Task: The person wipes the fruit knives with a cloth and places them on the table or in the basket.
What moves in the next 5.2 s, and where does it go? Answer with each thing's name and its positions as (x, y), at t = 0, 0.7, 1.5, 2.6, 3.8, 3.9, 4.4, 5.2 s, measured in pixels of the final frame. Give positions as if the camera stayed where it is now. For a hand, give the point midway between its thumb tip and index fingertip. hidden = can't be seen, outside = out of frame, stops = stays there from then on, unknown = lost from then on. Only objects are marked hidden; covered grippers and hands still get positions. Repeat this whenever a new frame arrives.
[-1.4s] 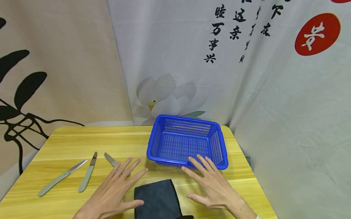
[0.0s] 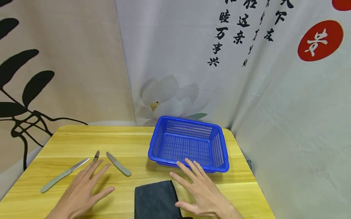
fruit knife with pale green handle: (96, 158) (96, 158) (93, 169) (107, 153) (147, 161) (149, 162) (156, 162) (157, 166)
dark grey cloth: (157, 201) (157, 201) (152, 201) (155, 198) (171, 167) (169, 165) (168, 165) (184, 148)
left hand: (110, 175) (93, 168) (89, 171) (104, 159) (145, 166) (147, 165) (153, 166) (156, 172)
right hand: (170, 188) (152, 208) (145, 208) (148, 201) (167, 168) (166, 166) (163, 167) (180, 149)

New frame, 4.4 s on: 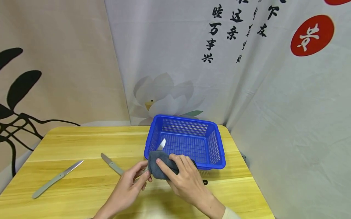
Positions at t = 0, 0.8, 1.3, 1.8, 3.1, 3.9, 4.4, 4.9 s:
dark grey cloth: (165, 165) (180, 147) (167, 161) (166, 162) (167, 163) (172, 157) (179, 148) (171, 157)
left hand: (149, 166) (152, 172) (150, 167) (149, 169) (149, 167) (151, 169) (150, 172) (147, 165)
right hand: (159, 167) (176, 148) (163, 162) (161, 163) (162, 164) (166, 158) (174, 148) (166, 158)

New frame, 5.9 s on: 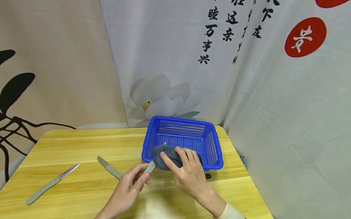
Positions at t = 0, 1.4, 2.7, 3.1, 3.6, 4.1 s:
dark grey cloth: (169, 158) (163, 165) (169, 159) (162, 164) (176, 150) (174, 155)
right hand: (164, 158) (156, 165) (166, 159) (159, 164) (170, 150) (169, 157)

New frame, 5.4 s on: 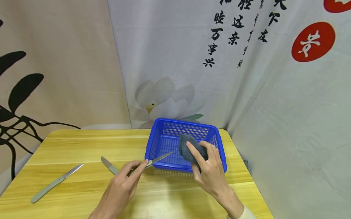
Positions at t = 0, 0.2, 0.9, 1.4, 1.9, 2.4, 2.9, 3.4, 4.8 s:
dark grey cloth: (192, 149) (183, 154) (167, 161) (188, 148) (171, 160) (173, 158) (192, 149) (169, 162) (176, 157)
right hand: (188, 152) (181, 157) (165, 163) (182, 149) (169, 160) (167, 160) (185, 151) (165, 165) (171, 158)

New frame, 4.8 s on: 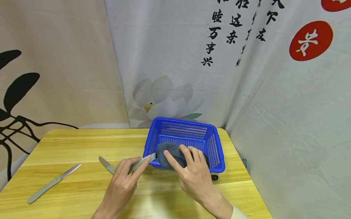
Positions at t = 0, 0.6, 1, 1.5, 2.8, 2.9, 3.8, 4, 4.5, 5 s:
dark grey cloth: (174, 156) (167, 159) (177, 155) (190, 151) (179, 157) (180, 155) (168, 158) (166, 159) (174, 155) (194, 146)
right hand: (169, 158) (165, 161) (174, 156) (184, 153) (175, 157) (176, 156) (166, 160) (164, 160) (171, 157) (189, 149)

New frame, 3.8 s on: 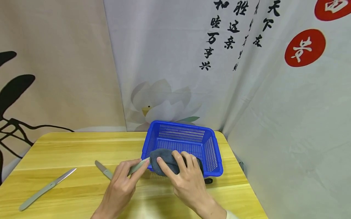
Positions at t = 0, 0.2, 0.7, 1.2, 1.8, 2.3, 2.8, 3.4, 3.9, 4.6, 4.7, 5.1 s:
fruit knife with pale green handle: (145, 161) (145, 161) (147, 161) (147, 159) (147, 161) (148, 162) (149, 161) (149, 160) (148, 160) (153, 162) (155, 163) (157, 157)
dark grey cloth: (167, 162) (165, 163) (173, 158) (193, 150) (169, 162) (170, 161) (183, 156) (180, 157) (168, 162) (182, 160) (185, 160) (204, 160)
left hand: (139, 165) (139, 165) (140, 166) (137, 165) (142, 165) (141, 166) (140, 166) (140, 164) (141, 164) (146, 166) (146, 166) (151, 159)
right hand: (165, 163) (163, 164) (170, 160) (188, 152) (166, 164) (168, 162) (179, 158) (177, 158) (163, 165) (179, 162) (182, 162) (200, 162)

